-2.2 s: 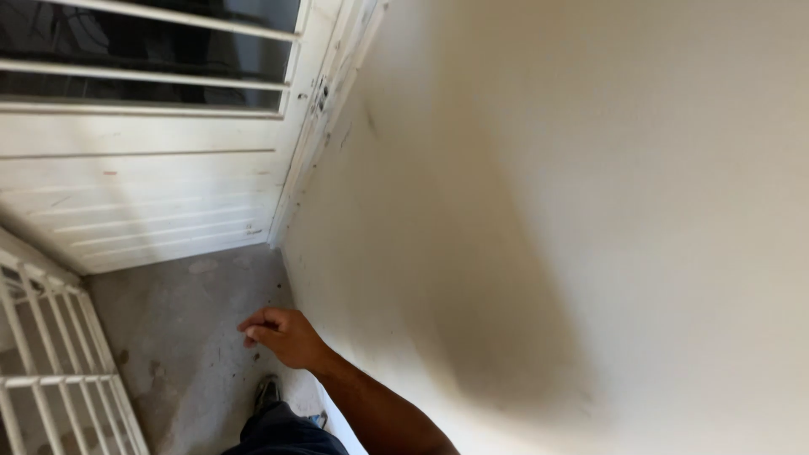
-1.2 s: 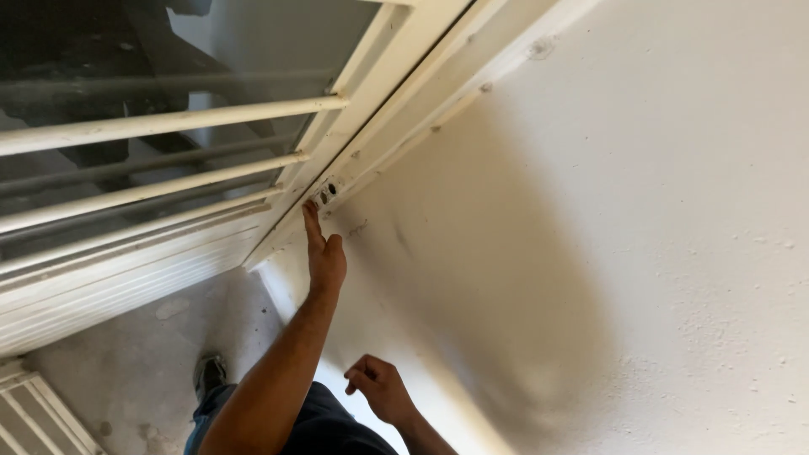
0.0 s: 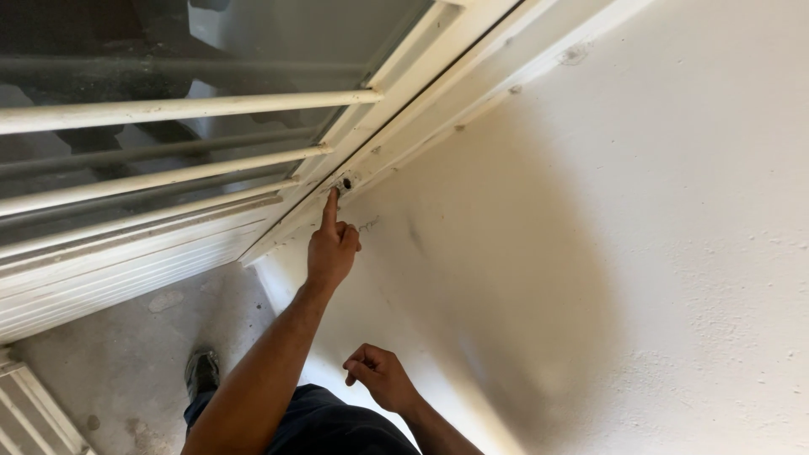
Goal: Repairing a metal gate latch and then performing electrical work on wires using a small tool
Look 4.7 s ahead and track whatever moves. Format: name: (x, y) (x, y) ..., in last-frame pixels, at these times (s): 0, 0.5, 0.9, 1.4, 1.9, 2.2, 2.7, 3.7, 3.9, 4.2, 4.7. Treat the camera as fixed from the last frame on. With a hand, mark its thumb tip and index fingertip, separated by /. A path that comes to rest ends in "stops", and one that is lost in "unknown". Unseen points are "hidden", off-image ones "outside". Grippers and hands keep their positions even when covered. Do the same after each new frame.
left hand: (348, 230)/(332, 189) (366, 225)/(348, 174) (341, 229)/(351, 236) (356, 229)/(358, 224) (361, 227)/(360, 219) (352, 233)/(358, 236) (364, 246)/(368, 218) (342, 236)/(340, 197) (336, 204)/(338, 230) (351, 174)/(346, 221) (330, 199)/(336, 230)
right hand: (348, 363)/(348, 370) (354, 370)/(354, 377) (345, 368)/(346, 374) (338, 372)/(339, 379) (335, 376)/(337, 383) (333, 373)/(334, 380) (337, 374)/(337, 382) (332, 378)/(333, 387) (333, 380)/(335, 388) (337, 379)/(338, 387) (342, 301)/(337, 305)

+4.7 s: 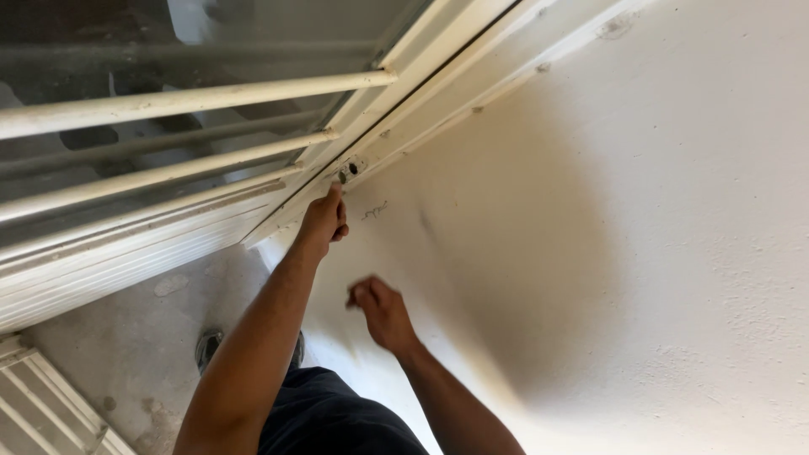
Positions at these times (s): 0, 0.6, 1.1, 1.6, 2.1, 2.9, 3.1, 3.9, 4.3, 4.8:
white barred metal gate: (48, 407) (48, 407) (48, 407) (48, 407) (48, 407) (48, 407) (48, 407) outside outside outside
left hand: (336, 182)/(344, 215) (325, 225)/(330, 247) (325, 233)/(329, 254) (316, 230)/(323, 246) (347, 302)/(363, 269) outside outside outside outside outside
right hand: (354, 289)/(348, 293) (339, 216)/(339, 170) (347, 224)/(344, 179) (326, 242)/(341, 248) (386, 312)/(356, 294) outside outside outside outside outside

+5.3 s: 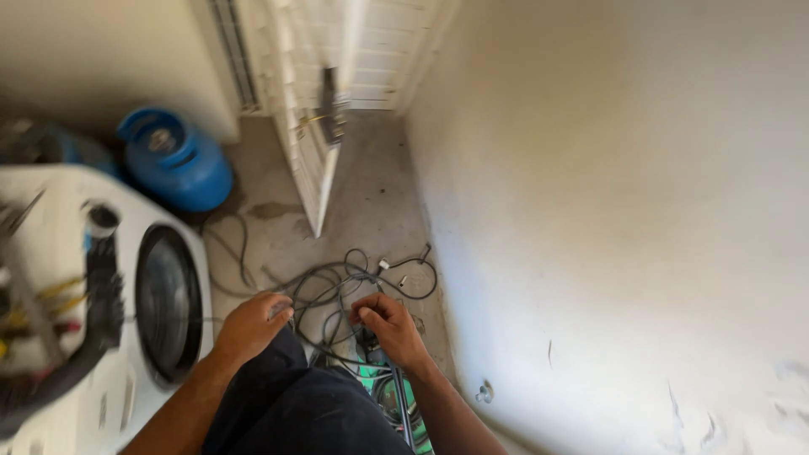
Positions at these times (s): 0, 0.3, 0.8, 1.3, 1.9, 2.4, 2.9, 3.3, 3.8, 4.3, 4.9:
small dark bottle: hidden outside outside outside outside (76, 371) (86, 388) (104, 377) (99, 394) (88, 395) (75, 397)
screwdriver with yellow and black handle: hidden outside outside (57, 324) (131, 305) (143, 350) (157, 405) (203, 385) (256, 391) (204, 410) (206, 408)
small white bottle cap: hidden hidden outside outside (22, 288) (42, 312) (70, 346) (101, 384) hidden hidden hidden
left hand: (290, 308)/(289, 298) (226, 358)/(230, 348) outside outside (14, 323)/outside (89, 387)/(86, 358) (97, 414)/(130, 385) (114, 397)/(134, 366) (96, 423)/(123, 405) (88, 420)/(114, 379) (81, 421)/(91, 391)
right hand: (362, 309)/(353, 308) (303, 337)/(297, 338) (107, 388)/(107, 381) outside/(6, 326) (32, 331)/(55, 338) (34, 382)/(75, 363) (75, 406)/(68, 399) (107, 408)/(124, 380) (181, 398)/(167, 391) (141, 452)/outside (138, 454)/outside

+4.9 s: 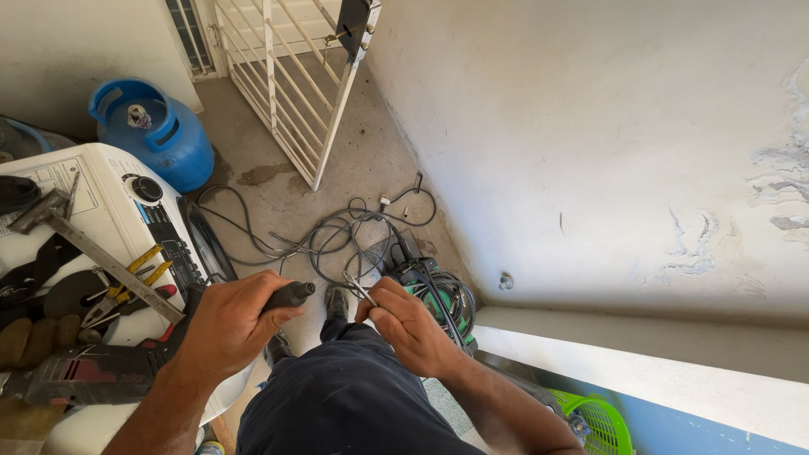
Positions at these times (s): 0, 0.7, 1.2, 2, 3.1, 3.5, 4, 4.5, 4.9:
small dark bottle: (288, 296) (289, 300) (289, 297) (292, 276) (336, 143) (311, 129) stops
screwdriver with yellow and black handle: (367, 297) (356, 299) (351, 298) (377, 291) (374, 110) (349, 82) stops
small white bottle cap: hidden hidden hidden hidden (359, 139) (334, 127) stops
left hand: (302, 311)/(291, 293) (300, 314)/(291, 296) (300, 312)/(290, 299) (311, 291)/(304, 280) (353, 159)/(347, 152) (327, 150)/(323, 141) (325, 147)/(320, 134) stops
right hand: (378, 306)/(357, 320) (370, 303)/(367, 312) (367, 303)/(361, 310) (378, 285)/(360, 317) (378, 108)/(367, 104) (351, 81)/(345, 78) (347, 75)/(342, 71) (344, 76)/(340, 72) (344, 80)/(341, 77)

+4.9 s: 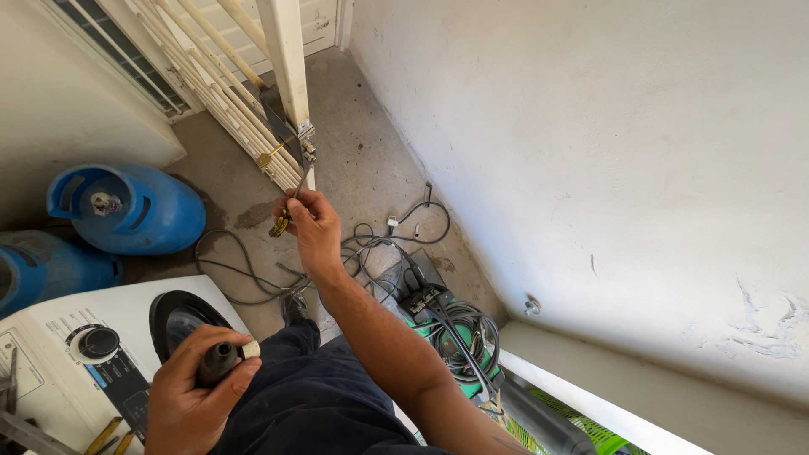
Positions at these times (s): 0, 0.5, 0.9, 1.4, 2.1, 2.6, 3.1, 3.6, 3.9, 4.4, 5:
small dark bottle: (219, 363) (218, 363) (221, 337) (257, 345) (243, 365) (240, 368) (243, 362) (256, 372) (256, 360) (210, 357) (205, 352)
screwdriver with yellow and black handle: (293, 202) (297, 204) (301, 298) (315, 299) (317, 349) (316, 351) (318, 356) (324, 309) (316, 299) (306, 207) (297, 196)
small white bottle cap: (250, 350) (249, 349) (249, 323) hidden hidden hidden hidden (295, 341) (283, 342) (241, 346) (237, 341)
left hand: (255, 361)/(249, 342) (253, 360)/(247, 343) (249, 340)/(243, 312) (276, 347)/(270, 316) (252, 378)/(234, 357) (252, 382)/(234, 361) (253, 375)/(232, 356) (299, 374)/(288, 336) (293, 356)/(279, 334) (248, 355)/(240, 341) (243, 350)/(235, 336)
right hand: (292, 202)/(289, 196) (301, 203)/(294, 196) (309, 306)/(300, 298) (278, 340)/(278, 327) (321, 352)/(304, 343) (319, 356)/(306, 345) (324, 358)/(308, 352) (302, 334)/(293, 334) (303, 331)/(286, 322) (306, 205)/(295, 201) (299, 194)/(289, 188)

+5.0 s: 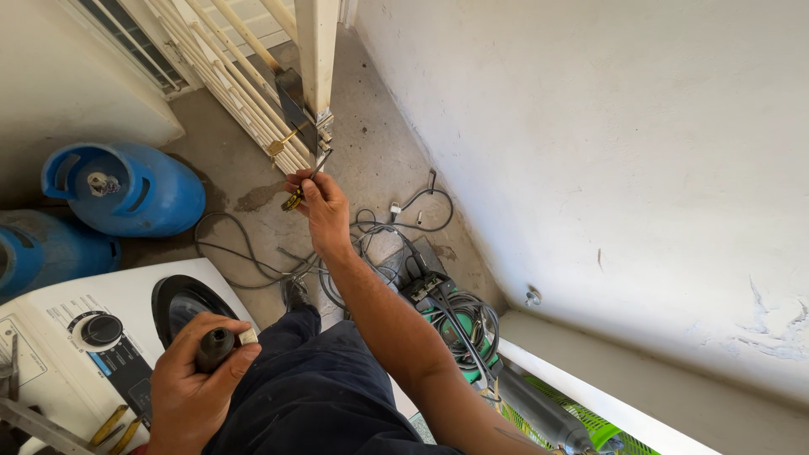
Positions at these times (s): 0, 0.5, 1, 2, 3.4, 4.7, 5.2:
small dark bottle: (215, 348) (214, 344) (218, 340) (350, 389) outside outside hidden
screwdriver with yellow and black handle: (306, 183) (306, 185) (306, 184) (458, 362) outside outside hidden
small white bottle cap: (248, 336) (247, 333) (251, 329) (403, 374) outside outside hidden
left hand: (254, 346)/(246, 330) (254, 341)/(245, 328) (255, 339)/(248, 324) (376, 404)/(359, 349) outside outside outside
right hand: (308, 181)/(298, 174) (306, 185)/(298, 178) (307, 185)/(298, 178) (404, 393)/(394, 361) outside outside outside

